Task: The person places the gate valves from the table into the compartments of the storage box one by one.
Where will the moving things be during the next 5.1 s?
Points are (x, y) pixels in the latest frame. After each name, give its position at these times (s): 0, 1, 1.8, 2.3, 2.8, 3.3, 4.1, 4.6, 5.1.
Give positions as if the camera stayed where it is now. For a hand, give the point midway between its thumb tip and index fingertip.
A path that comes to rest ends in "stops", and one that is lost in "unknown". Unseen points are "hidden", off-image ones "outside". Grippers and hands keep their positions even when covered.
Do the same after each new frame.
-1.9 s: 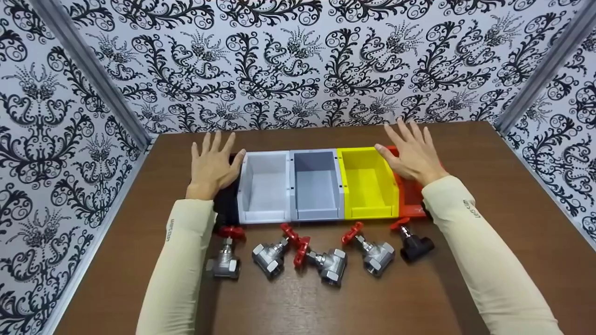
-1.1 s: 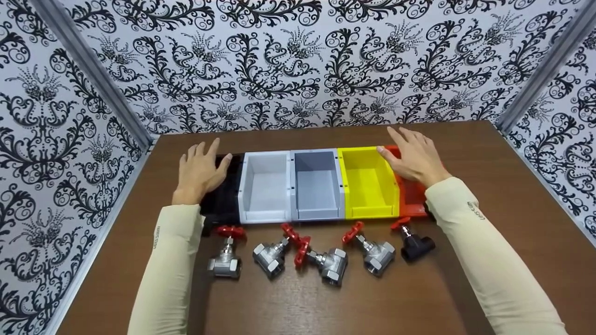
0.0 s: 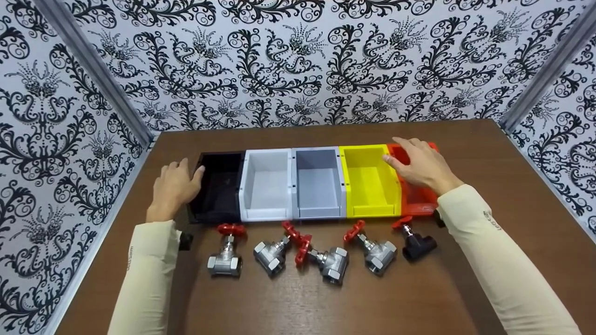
left hand: (195, 165) (194, 190) stops
right hand: (390, 150) (394, 162) (402, 178) (410, 184) (414, 193) (421, 203) (423, 219) (420, 225) (418, 230)

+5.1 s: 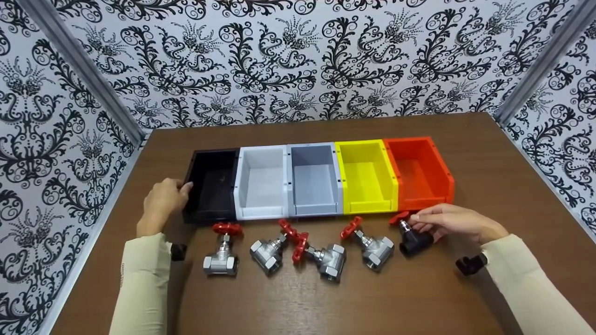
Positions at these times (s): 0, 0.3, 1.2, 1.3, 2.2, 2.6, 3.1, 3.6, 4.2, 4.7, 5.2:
small black gate valve with red handwheel: (410, 236) (410, 236) (410, 237) (411, 237) (413, 229) (414, 227) (414, 223) (419, 213) (424, 195) (426, 186) (424, 183)
right hand: (415, 226) (413, 231) (413, 235) (413, 235) (411, 223) (409, 223) (409, 218) (413, 207) (420, 188) (423, 178) (421, 172)

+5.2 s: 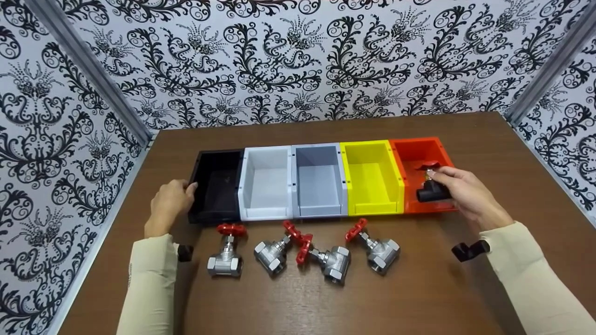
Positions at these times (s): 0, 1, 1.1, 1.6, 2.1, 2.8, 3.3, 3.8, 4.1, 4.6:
small black gate valve with red handwheel: (431, 185) (427, 181) (426, 181) (423, 179) (420, 179) (417, 177) stops
right hand: (428, 174) (423, 170) (423, 170) (420, 169) (417, 169) (414, 169) stops

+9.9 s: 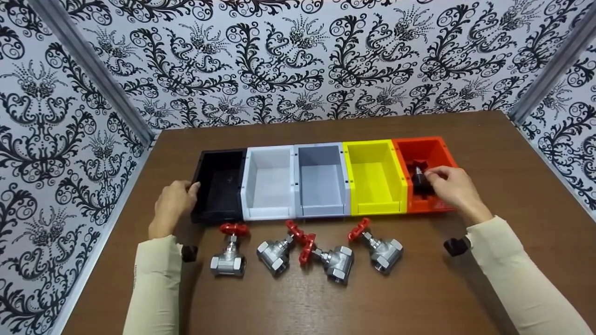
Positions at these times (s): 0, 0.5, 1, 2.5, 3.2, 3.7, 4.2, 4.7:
right hand: (427, 175) (430, 181) (416, 196) (378, 221) (373, 229) (372, 238) stops

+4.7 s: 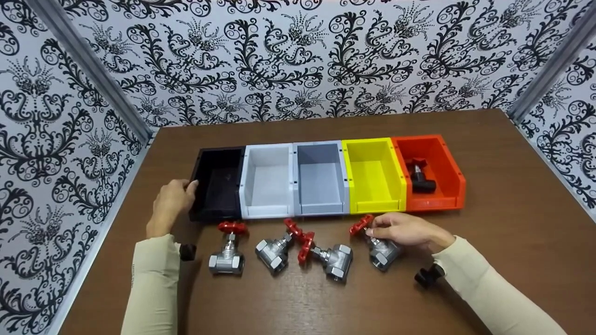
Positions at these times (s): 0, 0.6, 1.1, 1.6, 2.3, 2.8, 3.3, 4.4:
silver gate valve with red handwheel: (378, 245) (381, 242) (385, 240) (384, 238) (380, 235) (379, 231) (379, 225) (381, 202)
right hand: (373, 240) (372, 235) (374, 232) (372, 230) (371, 231) (372, 225) (374, 214) (374, 195)

